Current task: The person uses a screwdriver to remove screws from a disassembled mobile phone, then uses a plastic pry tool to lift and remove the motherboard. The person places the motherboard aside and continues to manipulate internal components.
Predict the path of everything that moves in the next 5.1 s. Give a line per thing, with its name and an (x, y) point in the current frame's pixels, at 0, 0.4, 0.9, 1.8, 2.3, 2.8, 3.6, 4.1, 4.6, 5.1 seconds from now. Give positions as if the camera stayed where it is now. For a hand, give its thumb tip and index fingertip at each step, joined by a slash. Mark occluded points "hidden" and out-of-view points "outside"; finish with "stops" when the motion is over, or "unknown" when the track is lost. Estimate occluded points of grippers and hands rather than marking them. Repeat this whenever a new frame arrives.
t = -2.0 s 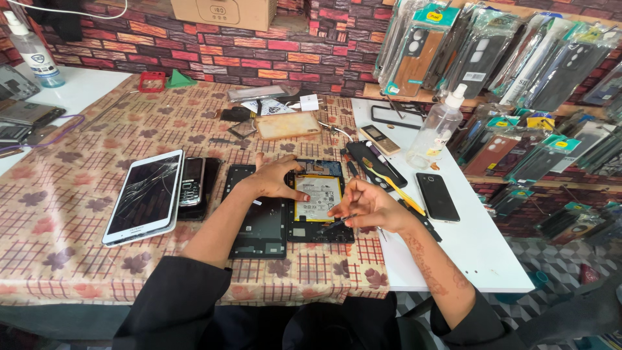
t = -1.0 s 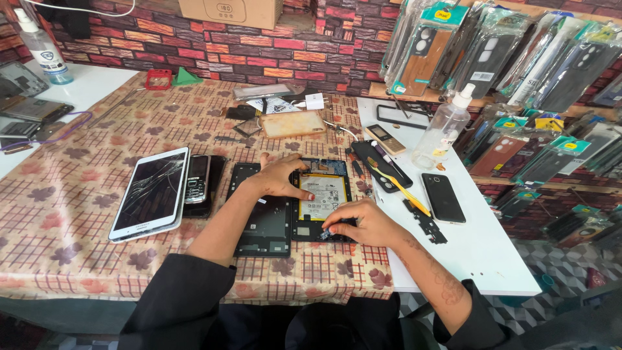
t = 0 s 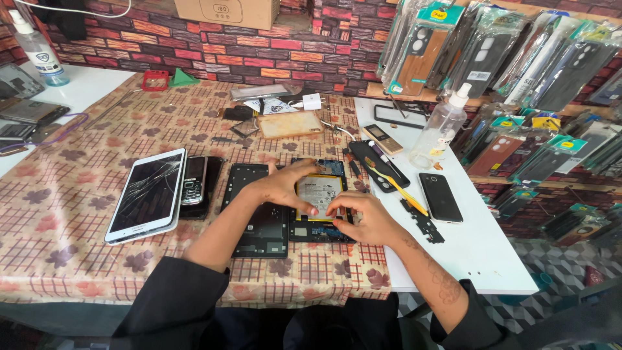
black plastic cover strip: (423, 223) (423, 223) (423, 223) (423, 223) (423, 223) (423, 223) (387, 231) (328, 236) (341, 207) (277, 233)
left hand: (312, 217)/(314, 168) (312, 236)/(325, 180) (312, 236)/(324, 181) (311, 238)/(326, 181) (316, 236)/(329, 177) (331, 232)/(336, 173) (341, 239)/(343, 177) (314, 221)/(321, 156) (322, 209)/(328, 198) (294, 160)/(287, 151)
right hand: (335, 224)/(330, 214) (346, 229)/(333, 217) (344, 230)/(336, 218) (344, 235)/(343, 222) (343, 236)/(346, 222) (422, 222)/(444, 221) (408, 243)/(404, 224) (351, 238)/(343, 228) (359, 218)/(363, 205) (348, 234)/(332, 226)

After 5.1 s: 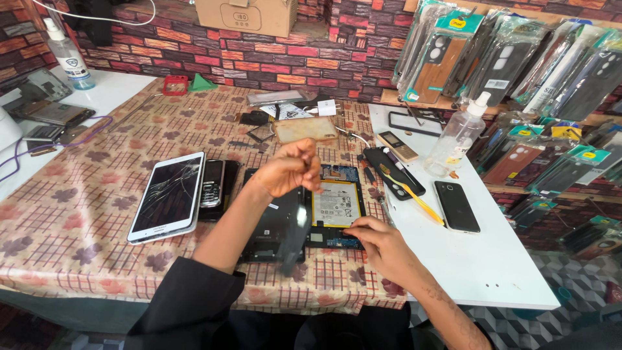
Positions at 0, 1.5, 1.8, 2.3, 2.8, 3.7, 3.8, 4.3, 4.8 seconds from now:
black plastic cover strip: (294, 238) (287, 277) (283, 278) (284, 276) (317, 276) (337, 227) (337, 228) (333, 237) (332, 236)
left hand: (310, 166)/(304, 157) (334, 241)/(332, 224) (306, 254)/(321, 240) (298, 253)/(312, 247) (308, 246)/(317, 240) (314, 216)/(316, 213) (315, 217)/(316, 216) (310, 226)/(307, 222) (313, 233)/(301, 222)
right hand: (362, 241)/(347, 233) (360, 259)/(347, 243) (365, 252)/(348, 240) (368, 258)/(348, 239) (369, 254)/(348, 239) (370, 248)/(361, 221) (370, 247)/(358, 220) (374, 248)/(357, 225) (357, 245)/(353, 233)

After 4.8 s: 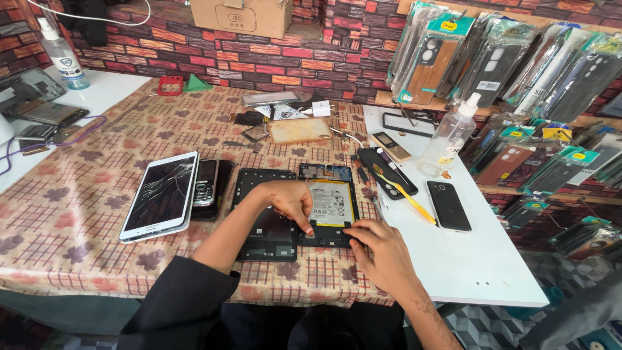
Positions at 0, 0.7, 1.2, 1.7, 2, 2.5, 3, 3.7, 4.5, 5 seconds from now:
black plastic cover strip: (328, 236) (326, 238) (328, 238) (328, 247) (327, 250) (334, 250) (335, 251) (324, 253) stops
silver precision screwdriver: (379, 211) (379, 211) (379, 211) (379, 211) (379, 211) (382, 209) (362, 139) (317, 177) (296, 192) (296, 192)
left hand: (309, 233)/(296, 222) (308, 234)/(296, 222) (310, 237)/(313, 225) (312, 244)/(314, 236) (314, 249)/(319, 238) (309, 244)/(316, 235) (319, 242)/(321, 234) (280, 186)/(278, 164) (281, 187)/(281, 168) (281, 187)/(281, 169)
right hand: (352, 245)/(347, 233) (356, 248)/(342, 239) (357, 254)/(344, 243) (357, 259)/(346, 254) (360, 257)/(348, 250) (381, 230)/(375, 215) (354, 150)/(379, 120) (315, 176)/(336, 153) (292, 203)/(310, 165) (292, 203)/(309, 166)

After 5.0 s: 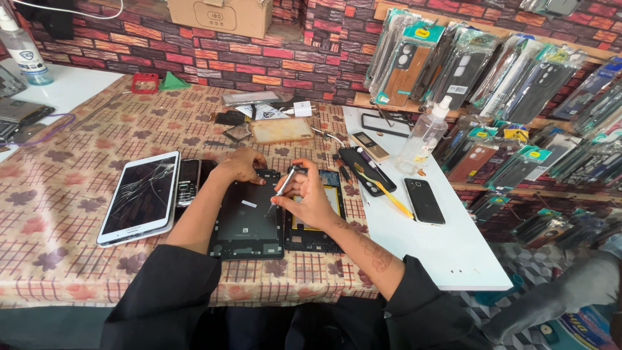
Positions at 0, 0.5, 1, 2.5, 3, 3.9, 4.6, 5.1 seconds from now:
silver precision screwdriver: (283, 188) (283, 187) (284, 188) (283, 203) (283, 203) (296, 226) stops
left hand: (263, 185)/(262, 167) (263, 185)/(262, 167) (262, 186)/(262, 167) (263, 186)/(262, 166) (263, 185)/(262, 165) (263, 185)/(263, 167) (296, 209)/(309, 181) (291, 212)/(305, 181)
right hand: (275, 200)/(291, 163) (276, 200)/(291, 163) (278, 197)/(293, 161) (282, 213)/(275, 176) (282, 213)/(275, 177) (297, 238)/(298, 208) (295, 235)/(296, 204) (289, 237)/(294, 200)

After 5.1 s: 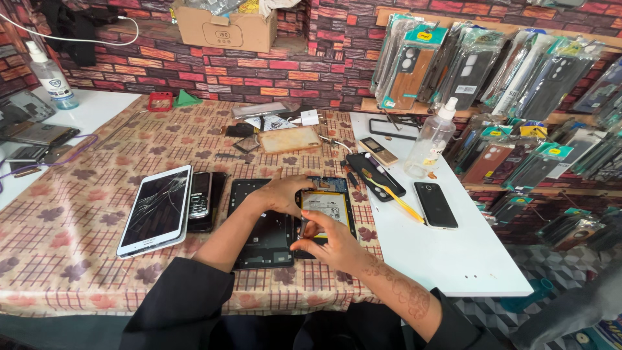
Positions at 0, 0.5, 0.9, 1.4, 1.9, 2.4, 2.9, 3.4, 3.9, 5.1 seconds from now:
left hand: (300, 221)/(313, 189) (297, 223)/(313, 189) (299, 222)/(314, 189) (302, 215)/(309, 186) (255, 185)/(262, 180) (265, 181)/(262, 175) (264, 178)/(270, 168) (266, 186)/(288, 172) (275, 186)/(298, 172) (303, 214)/(301, 174)
right hand: (296, 246)/(300, 209) (301, 248)/(305, 212) (302, 241)/(305, 210) (299, 251)/(307, 218) (305, 242)/(310, 215) (303, 240)/(310, 217) (300, 240)/(314, 212) (300, 244)/(312, 214) (301, 243)/(309, 213) (301, 236)/(310, 203)

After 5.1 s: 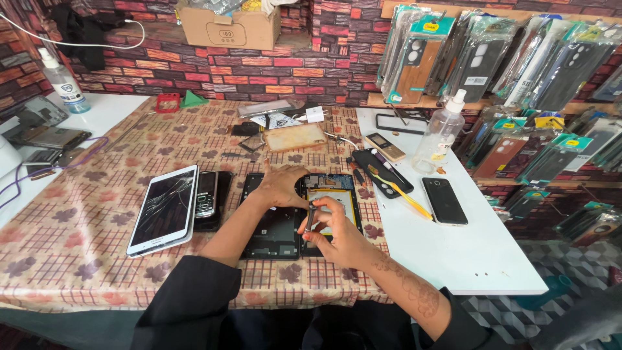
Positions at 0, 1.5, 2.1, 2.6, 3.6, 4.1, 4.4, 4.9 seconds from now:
silver precision screwdriver: (310, 219) (306, 188) (306, 189) (337, 180) (388, 203) (388, 203) (388, 203) (381, 206)
left hand: (308, 212)/(305, 172) (289, 196)/(278, 165) (288, 196)/(278, 165) (289, 192)/(283, 169) (344, 250)/(354, 235) stops
right hand: (305, 235)/(314, 202) (297, 201)/(320, 171) (300, 200)/(323, 170) (329, 195)/(349, 163) (377, 214)/(406, 189) (378, 216)/(405, 188) (379, 217)/(404, 188) (373, 220)/(396, 191)

